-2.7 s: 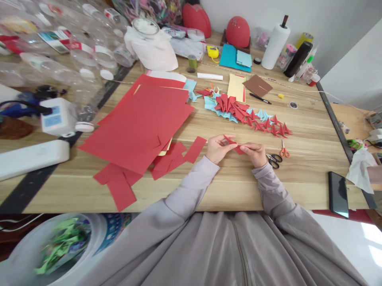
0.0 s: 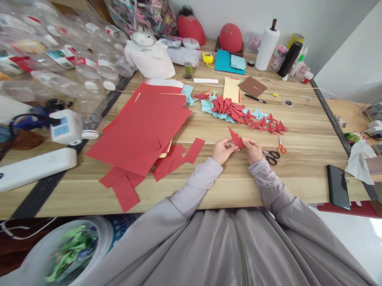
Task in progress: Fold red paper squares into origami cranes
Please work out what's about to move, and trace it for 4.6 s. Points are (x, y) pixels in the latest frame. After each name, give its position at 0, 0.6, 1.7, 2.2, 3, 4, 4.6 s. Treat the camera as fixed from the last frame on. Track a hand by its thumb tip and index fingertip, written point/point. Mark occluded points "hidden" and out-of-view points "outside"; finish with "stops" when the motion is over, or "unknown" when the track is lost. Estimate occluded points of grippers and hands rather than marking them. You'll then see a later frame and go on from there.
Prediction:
partly folded red origami paper: (237, 140) (240, 152) (244, 150) (244, 148) (234, 146) stops
left hand: (242, 147)/(239, 140) (244, 150)/(238, 155) (242, 152)/(240, 159) (242, 151)/(237, 159) (233, 140)/(229, 147) (232, 140)/(228, 139) (235, 141)/(231, 142)
right hand: (242, 139)/(241, 142) (236, 145)/(236, 147) (243, 139)/(242, 144) (244, 137)/(244, 141) (229, 151)/(237, 156) (233, 146)/(234, 147) (237, 143)/(236, 145)

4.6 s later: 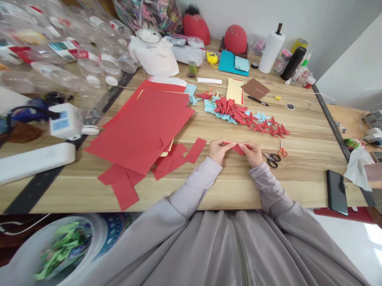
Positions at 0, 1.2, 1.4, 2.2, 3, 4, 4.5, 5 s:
partly folded red origami paper: (236, 147) (240, 144) (240, 141) (241, 142) (246, 144) stops
right hand: (239, 144)/(237, 146) (249, 139)/(242, 138) (244, 142)/(250, 129) (240, 147)/(242, 145) (238, 147)/(241, 150) (238, 148)/(238, 144) stops

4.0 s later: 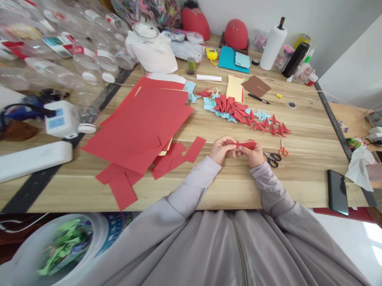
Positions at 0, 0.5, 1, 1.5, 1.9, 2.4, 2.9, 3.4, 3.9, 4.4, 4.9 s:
left hand: (238, 147)/(235, 144) (239, 147)/(236, 145) (236, 146)/(234, 143) (236, 146)/(234, 143) (238, 147)/(236, 144) (237, 145)/(237, 143) (235, 145)/(237, 143) (233, 145)/(236, 143) (231, 143)/(237, 142) (233, 143)/(236, 141) (230, 142)/(235, 141)

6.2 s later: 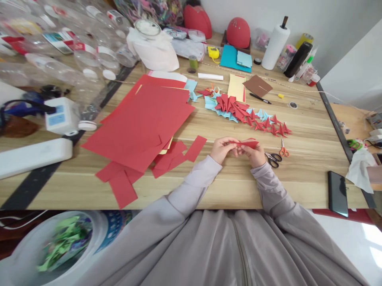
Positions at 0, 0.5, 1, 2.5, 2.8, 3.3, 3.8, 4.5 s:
partly folded red origami paper: (248, 144) (248, 142) (248, 143) (241, 151) (242, 156) stops
left hand: (238, 145)/(238, 144) (238, 146)/(238, 144) (241, 143)/(239, 148) (240, 146)/(232, 150) (242, 148)/(236, 152) stops
right hand: (241, 146)/(240, 144) (241, 147)/(243, 145) (240, 148)/(241, 146) (245, 144)/(241, 143) (234, 154)/(237, 156) stops

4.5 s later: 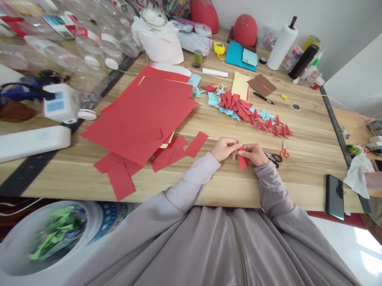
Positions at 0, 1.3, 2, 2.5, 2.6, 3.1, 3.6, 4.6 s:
left hand: (245, 145)/(239, 152) (243, 146)/(240, 147) (239, 146)/(238, 145) (236, 143)/(238, 143) (237, 141)/(238, 144) (242, 144)/(237, 148) (240, 140)/(238, 147) (244, 147)/(238, 152)

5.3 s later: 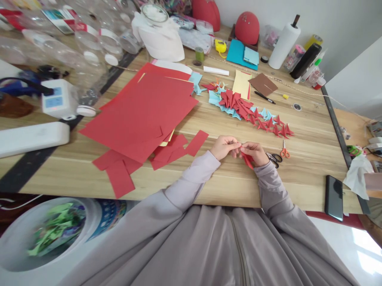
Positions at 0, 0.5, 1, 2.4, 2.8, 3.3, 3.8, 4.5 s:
partly folded red origami paper: (247, 159) (248, 160) (248, 160) (249, 161) (249, 160) (249, 162) (249, 161) (242, 137)
left hand: (244, 145)/(238, 149) (245, 146)/(236, 152) (243, 146)/(233, 152) (244, 148)/(234, 153) (242, 144)/(237, 152) (246, 148)/(235, 155) (242, 142)/(236, 155) (231, 129)/(228, 140)
right hand: (241, 149)/(240, 151) (241, 150)/(241, 151) (240, 151)/(240, 152) (240, 152)/(241, 152) (241, 151)/(241, 152) (239, 153)/(239, 154) (239, 152)/(239, 154) (254, 139)/(251, 130)

